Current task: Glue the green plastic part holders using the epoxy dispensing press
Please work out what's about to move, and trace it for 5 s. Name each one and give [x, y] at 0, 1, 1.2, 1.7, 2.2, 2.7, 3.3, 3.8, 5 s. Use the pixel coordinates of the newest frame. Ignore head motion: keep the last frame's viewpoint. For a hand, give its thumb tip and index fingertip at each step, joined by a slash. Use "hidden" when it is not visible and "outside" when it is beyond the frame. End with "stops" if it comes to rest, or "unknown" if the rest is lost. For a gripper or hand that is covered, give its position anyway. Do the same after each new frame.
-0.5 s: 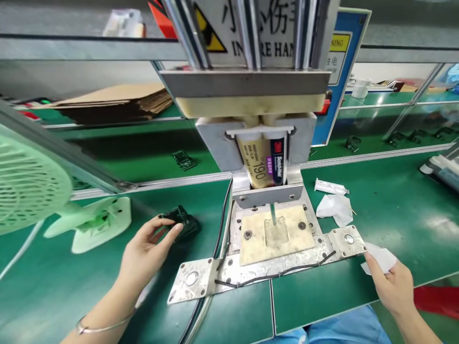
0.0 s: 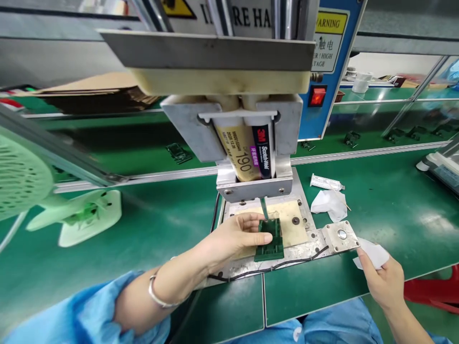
green plastic part holder: [269, 240] [264, 227] stops
white wiping cloth: [372, 254] [364, 231] stops
right hand: [358, 250]/[356, 250] [348, 226]/[352, 224] [340, 224]/[345, 219] [343, 225]/[350, 220] [342, 225]/[348, 221] [342, 225]/[348, 220] [342, 225]/[347, 220] [342, 225]/[347, 220] [343, 226]/[351, 220]

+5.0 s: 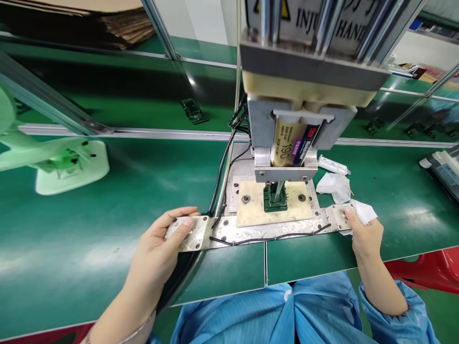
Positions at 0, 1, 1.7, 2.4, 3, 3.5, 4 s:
green plastic part holder: [275, 198] [276, 206] [276, 302] [273, 309] [275, 307] outside outside
white wiping cloth: [362, 213] [362, 213] [366, 212] [375, 191] [361, 186] [370, 223] outside
left hand: [199, 215]/[196, 211] [286, 205]/[275, 200] [279, 331]/[274, 267] [272, 335]/[269, 265] [274, 336]/[268, 264] outside/[270, 288] outside/[274, 301]
right hand: [344, 208]/[350, 205] [343, 208]/[347, 204] [348, 206]/[353, 200] [358, 188]/[362, 187] [350, 182]/[361, 190] unknown

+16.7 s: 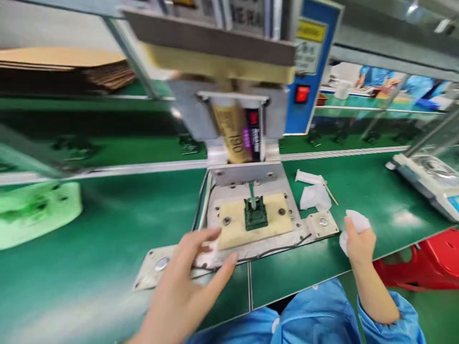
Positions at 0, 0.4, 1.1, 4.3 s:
green plastic part holder: [255, 213] [255, 212] [251, 280] [213, 326]
white wiping cloth: [354, 227] [354, 226] [360, 227] [378, 229]
wooden cotton swab: [331, 193] [331, 193] [331, 193] [355, 203]
left hand: [234, 250]/[218, 226] [260, 223]/[253, 200] [255, 305]/[250, 255] outside/[197, 305]
right hand: [345, 215]/[345, 212] [344, 217]/[346, 213] [350, 217]/[352, 214] [364, 221]/[368, 227]

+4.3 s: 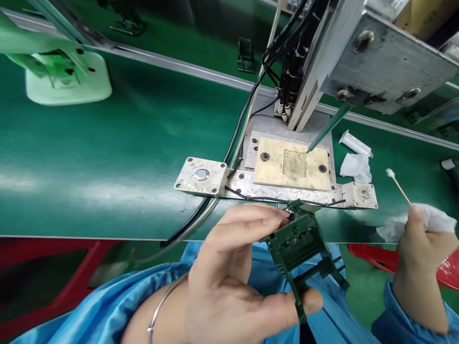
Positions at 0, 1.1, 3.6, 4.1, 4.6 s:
white wiping cloth: [423, 221] [349, 263] hidden [378, 210] [382, 221]
left hand: [325, 299]/[291, 224] [316, 273]/[323, 216] unknown
right hand: [410, 209]/[406, 216] [331, 343]/[351, 293] unknown

